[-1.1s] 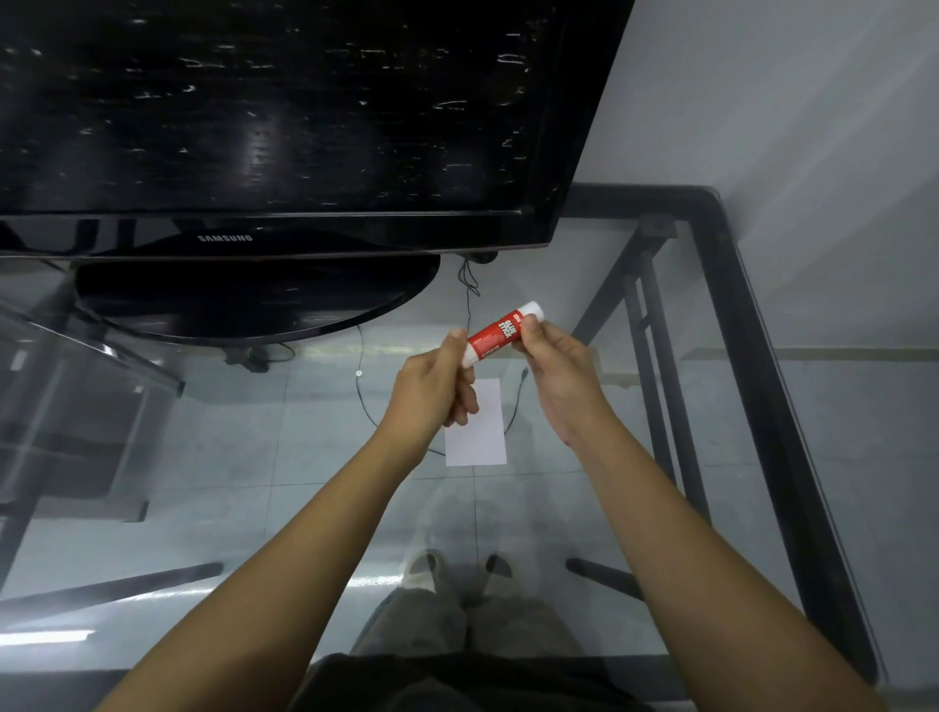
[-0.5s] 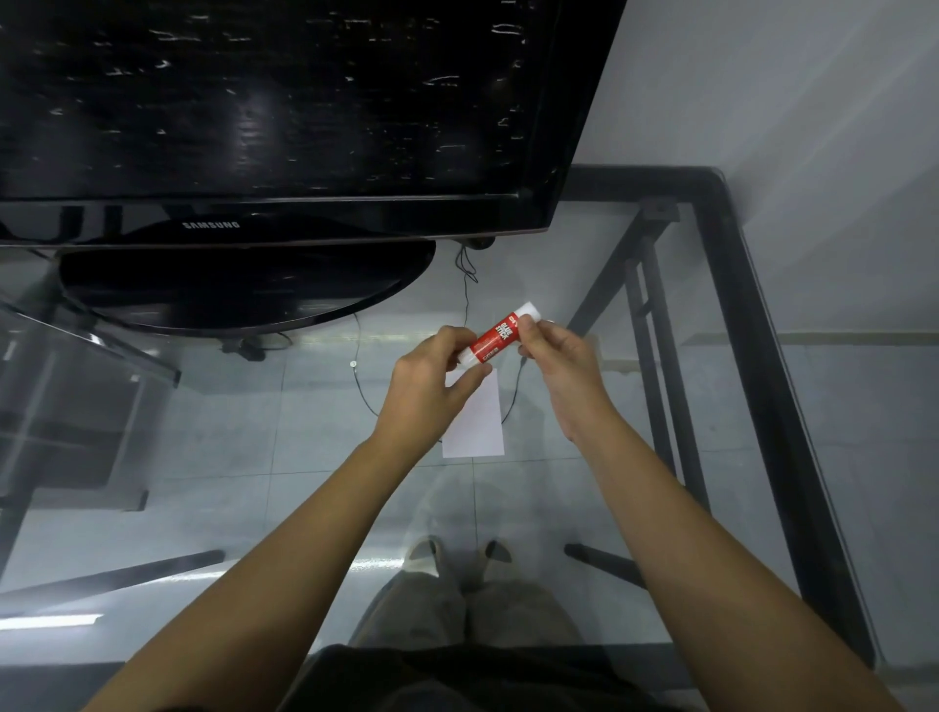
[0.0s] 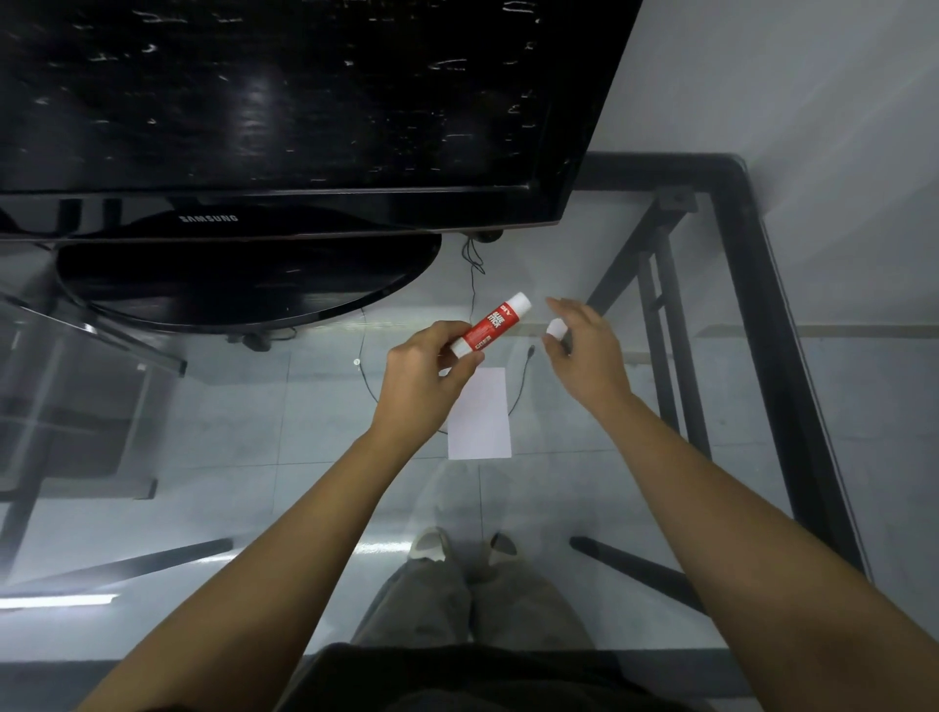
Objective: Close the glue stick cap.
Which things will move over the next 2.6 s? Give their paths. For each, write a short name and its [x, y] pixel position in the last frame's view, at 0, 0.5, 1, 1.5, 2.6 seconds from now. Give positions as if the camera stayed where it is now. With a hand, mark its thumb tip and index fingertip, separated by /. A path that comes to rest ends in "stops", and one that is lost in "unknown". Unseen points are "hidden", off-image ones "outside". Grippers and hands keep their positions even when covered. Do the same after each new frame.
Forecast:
red and white glue stick: [491, 326] [485, 330] [499, 339] [502, 346] [539, 336]
white glue stick cap: [558, 329] [562, 331] [548, 314] [537, 324] [548, 323]
left hand: [479, 351]/[465, 320] [474, 355]/[461, 327] [486, 363]/[477, 333] [490, 367]/[480, 336] [421, 380]/[401, 339]
right hand: [545, 336]/[551, 300] [557, 334]/[558, 315] [550, 318]/[550, 302] [539, 326]/[541, 304] [526, 348]/[556, 305]

